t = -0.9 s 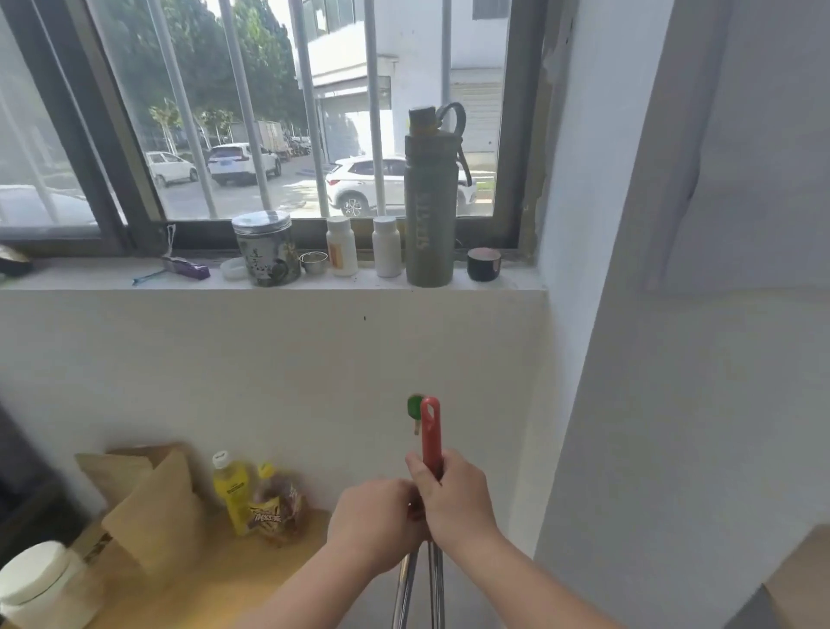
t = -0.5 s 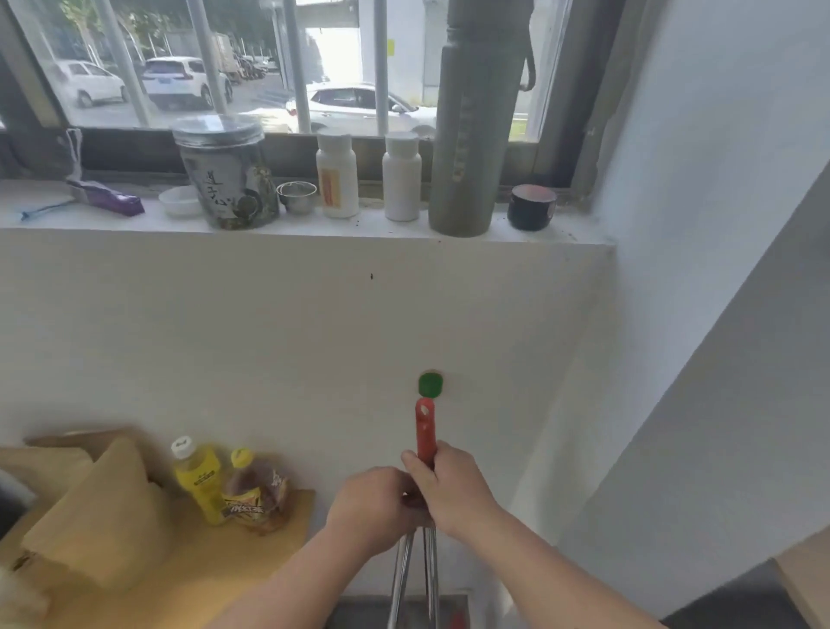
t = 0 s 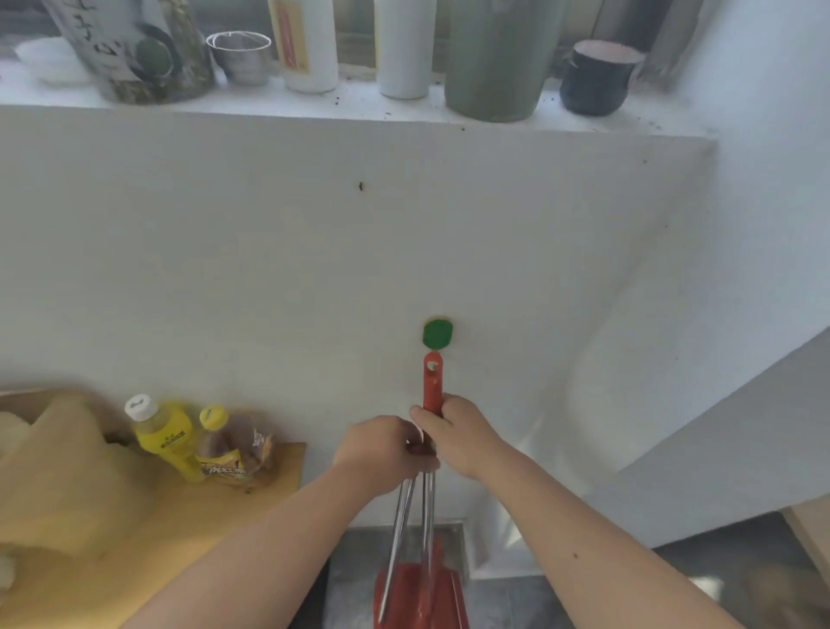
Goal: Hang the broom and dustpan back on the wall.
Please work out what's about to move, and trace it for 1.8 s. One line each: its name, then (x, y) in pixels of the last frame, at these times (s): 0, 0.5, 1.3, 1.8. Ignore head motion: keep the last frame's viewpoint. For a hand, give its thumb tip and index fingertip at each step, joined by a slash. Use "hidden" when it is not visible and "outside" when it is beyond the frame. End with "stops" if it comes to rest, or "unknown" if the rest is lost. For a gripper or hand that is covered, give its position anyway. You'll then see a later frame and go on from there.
red broom and dustpan set: (425, 516) (424, 487) (425, 491) (428, 500)
left hand: (439, 457)/(422, 458) (441, 437)/(420, 445) (434, 440)/(418, 441) (419, 451)/(408, 424)
right hand: (412, 406)/(426, 425) (413, 403)/(429, 421) (415, 413)/(424, 417) (429, 432)/(434, 407)

